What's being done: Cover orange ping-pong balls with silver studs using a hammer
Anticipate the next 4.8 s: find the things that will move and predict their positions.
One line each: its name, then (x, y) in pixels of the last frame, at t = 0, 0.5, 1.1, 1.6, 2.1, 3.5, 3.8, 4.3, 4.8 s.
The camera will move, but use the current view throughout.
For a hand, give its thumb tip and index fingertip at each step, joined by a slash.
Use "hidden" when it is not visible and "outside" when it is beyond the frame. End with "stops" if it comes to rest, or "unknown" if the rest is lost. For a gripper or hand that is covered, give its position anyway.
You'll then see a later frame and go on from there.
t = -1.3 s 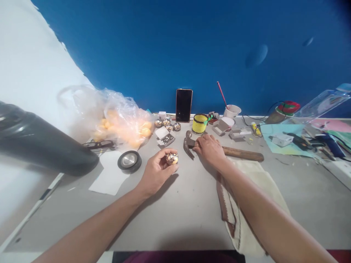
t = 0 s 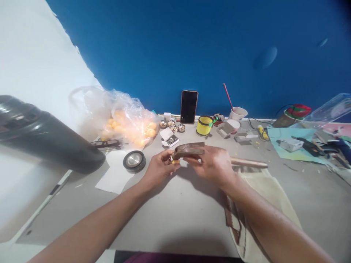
claw hammer with wooden handle: (220, 158) (231, 154) stops
left hand: (182, 165)/(179, 157) (182, 165)/(177, 154) (180, 164)/(178, 156) (178, 160)/(174, 153) (178, 158)/(174, 152) (182, 163)/(177, 155) (182, 163)/(178, 155) (182, 163)/(178, 157) (175, 162)/(176, 158)
right hand: (188, 157)/(190, 151) (200, 143)/(206, 142) (203, 150)/(201, 146) (176, 136)/(176, 136) (173, 138)/(172, 135) (182, 162)/(184, 160) (182, 163)/(183, 162) (182, 163)/(183, 162) (179, 162)/(182, 163)

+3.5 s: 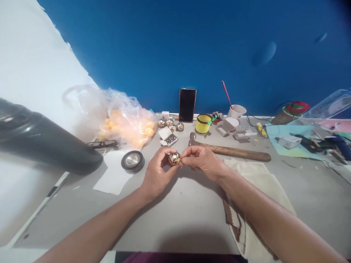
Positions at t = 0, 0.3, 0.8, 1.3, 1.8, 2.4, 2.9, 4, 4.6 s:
left hand: (181, 163)/(176, 155) (180, 162)/(176, 155) (181, 163)/(176, 157) (173, 162)/(175, 159) (182, 165)/(176, 158) (180, 162)/(177, 158) (180, 165)/(175, 152) (180, 165)/(173, 148) (181, 162)/(176, 151)
right hand: (180, 162)/(183, 160) (181, 163)/(182, 162) (181, 163)/(182, 162) (177, 162)/(180, 163) (179, 163)/(186, 163) (177, 167)/(185, 170) (181, 168)/(183, 167) (179, 166)/(177, 161) (180, 157)/(181, 168)

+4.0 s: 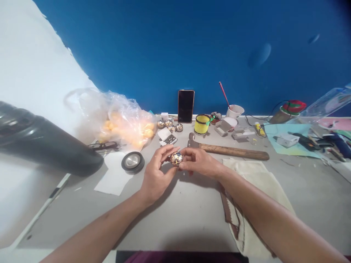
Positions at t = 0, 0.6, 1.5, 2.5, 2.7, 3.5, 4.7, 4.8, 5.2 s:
orange ping-pong ball with silver studs: (176, 159) (175, 157) (177, 157) (174, 156) (169, 162) (171, 158) stops
claw hammer with wooden handle: (225, 150) (225, 150) (225, 150) (225, 150) (225, 150) (224, 150) (217, 156) stops
left hand: (178, 165)/(171, 148) (180, 162)/(175, 152) (179, 162)/(178, 157) (172, 157)/(175, 151) (170, 155)/(175, 151) (179, 164)/(175, 151) (180, 166)/(178, 158) stops
right hand: (177, 166)/(176, 162) (178, 158)/(180, 168) (181, 151)/(178, 168) (179, 152)/(184, 161) (182, 149)/(186, 157) (200, 146)/(202, 146) (187, 155)/(188, 151) stops

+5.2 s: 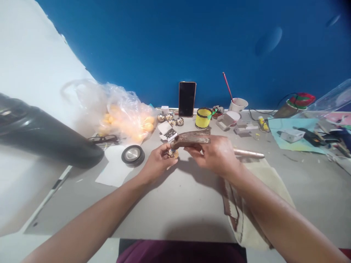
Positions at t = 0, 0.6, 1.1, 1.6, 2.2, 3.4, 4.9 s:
right hand: (189, 148)/(190, 144) (188, 148)/(190, 145) (187, 150)/(188, 147) (188, 148)/(191, 146) (189, 147)/(194, 145) (185, 154)/(185, 150) (185, 151)/(186, 148)

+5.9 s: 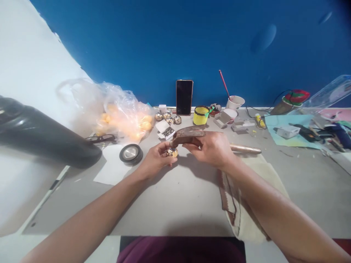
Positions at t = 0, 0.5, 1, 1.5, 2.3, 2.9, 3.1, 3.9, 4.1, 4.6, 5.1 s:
orange ping-pong ball with silver studs: (172, 153) (171, 152) (172, 151) (171, 152) (172, 153) (169, 151) (166, 156) (160, 151) (159, 150) (160, 151) (169, 149)
claw hammer with wooden handle: (216, 143) (227, 139) (222, 141) stops
left hand: (178, 159)/(176, 148) (178, 158)/(174, 148) (178, 158)/(175, 149) (177, 159)/(175, 149) (179, 159)/(175, 150) (174, 153)/(174, 148) (173, 148)/(172, 152) (173, 151)/(169, 153) (171, 148)/(166, 152) (173, 152)/(170, 153) (176, 156)/(173, 145)
right hand: (186, 144)/(190, 141) (198, 140)/(198, 138) (198, 142)/(198, 140) (171, 130)/(172, 128) (168, 130)/(168, 126) (170, 135)/(170, 138) (175, 147)/(173, 150) (166, 146)/(174, 151) (161, 143)/(172, 148) (173, 147)/(173, 150) (177, 143)/(179, 145)

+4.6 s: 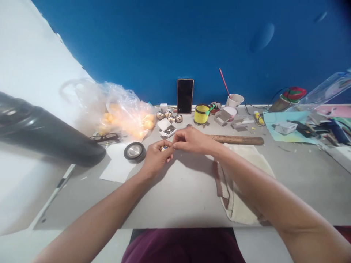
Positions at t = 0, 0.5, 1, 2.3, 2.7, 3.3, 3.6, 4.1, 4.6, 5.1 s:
orange ping-pong ball with silver studs: (164, 148) (172, 146) (173, 144) (172, 146) stops
left hand: (176, 148)/(173, 150) (180, 152)/(176, 142) (179, 149)/(174, 140) stops
right hand: (177, 144)/(177, 146) (180, 140)/(183, 141) (179, 143)/(181, 143) (177, 147)/(179, 147) (177, 147)/(179, 148) (177, 148)/(180, 148) (176, 149)/(180, 149) (175, 147)/(178, 148) (172, 147)/(177, 148) (172, 146)/(178, 143)

